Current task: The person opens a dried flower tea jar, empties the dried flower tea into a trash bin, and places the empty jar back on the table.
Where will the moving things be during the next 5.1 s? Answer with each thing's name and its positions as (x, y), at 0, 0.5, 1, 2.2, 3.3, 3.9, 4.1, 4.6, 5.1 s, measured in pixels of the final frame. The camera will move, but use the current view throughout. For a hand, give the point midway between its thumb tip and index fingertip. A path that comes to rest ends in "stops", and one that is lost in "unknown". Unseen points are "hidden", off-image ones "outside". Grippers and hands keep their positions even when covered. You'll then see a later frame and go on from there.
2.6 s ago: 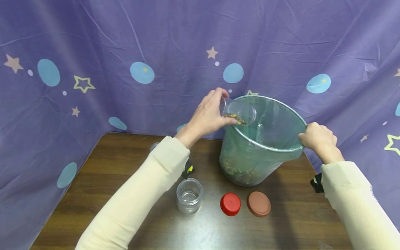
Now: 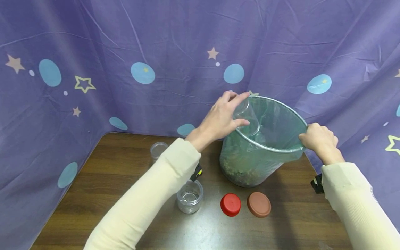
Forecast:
tall clear plastic tea jar: (246, 116) (250, 117) (250, 117) (244, 116) (237, 118) (241, 118) (243, 118) (245, 118) (240, 115)
left hand: (246, 108) (252, 111) (252, 111) (237, 106) (226, 119) (232, 117) (238, 118) (241, 117) (236, 115)

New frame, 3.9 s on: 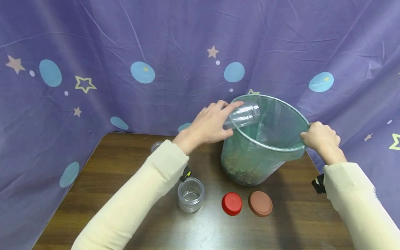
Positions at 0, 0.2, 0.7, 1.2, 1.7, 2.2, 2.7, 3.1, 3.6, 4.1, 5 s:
tall clear plastic tea jar: (241, 117) (244, 117) (246, 117) (241, 114) (231, 114) (221, 114) (216, 116) (213, 120) (209, 129) (204, 135) (202, 147)
left hand: (232, 116) (239, 117) (241, 116) (236, 114) (226, 110) (218, 109) (211, 110) (208, 114) (203, 124) (199, 129) (197, 142)

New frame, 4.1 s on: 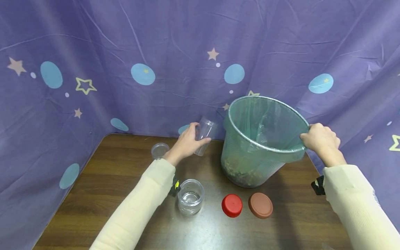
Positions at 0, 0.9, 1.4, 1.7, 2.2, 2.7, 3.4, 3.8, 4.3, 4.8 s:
tall clear plastic tea jar: (204, 136) (202, 148) (198, 153) (195, 156) (193, 161) (192, 162) (191, 164) stops
left hand: (200, 130) (197, 143) (194, 148) (192, 151) (189, 158) (188, 159) (187, 163) stops

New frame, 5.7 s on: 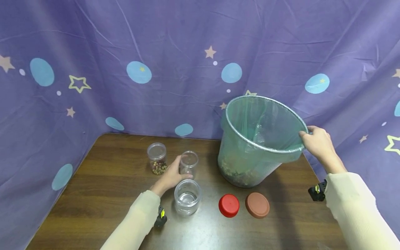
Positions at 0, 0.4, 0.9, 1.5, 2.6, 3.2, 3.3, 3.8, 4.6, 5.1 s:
left hand: (185, 166) (184, 167) (181, 166) (179, 164) (181, 157) (177, 149) (176, 148) (172, 142) (155, 139) (149, 144)
right hand: (299, 129) (298, 127) (300, 134) (303, 126) (262, 135) (241, 137) (236, 137) (221, 135) (196, 142) (194, 150)

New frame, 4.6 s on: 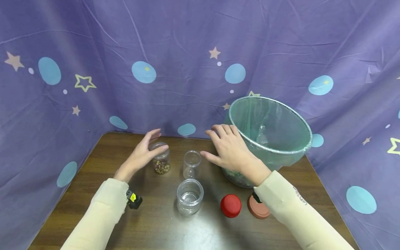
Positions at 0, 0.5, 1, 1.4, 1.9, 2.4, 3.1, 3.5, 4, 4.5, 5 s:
clear plastic jar with dried flower buds: (161, 158) (161, 158) (161, 158) (161, 156) (160, 156) (162, 157) (165, 152) (172, 145) (176, 146) (182, 150) (188, 153)
left hand: (158, 138) (153, 143) (152, 153) (156, 157) (157, 158) (158, 161) (159, 158) (164, 154) (168, 154) (175, 157) (181, 160)
right hand: (200, 142) (198, 150) (200, 154) (200, 155) (197, 160) (196, 164) (199, 161) (200, 157) (198, 154) (193, 156) (190, 157)

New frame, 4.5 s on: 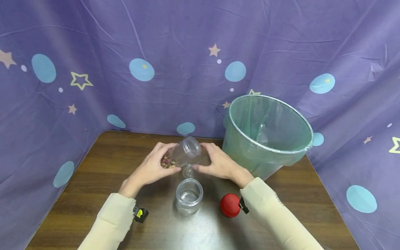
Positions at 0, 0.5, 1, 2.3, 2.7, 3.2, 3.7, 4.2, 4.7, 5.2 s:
clear plastic jar with dried flower buds: (181, 154) (187, 157) (190, 160) (193, 168) (198, 168) (199, 168) (200, 169) (201, 170) stops
left hand: (174, 157) (180, 160) (183, 162) (187, 172) (194, 170) (195, 167) (198, 169) (198, 172) stops
right hand: (192, 156) (190, 157) (192, 158) (198, 157) (201, 156) (202, 156) (206, 158) stops

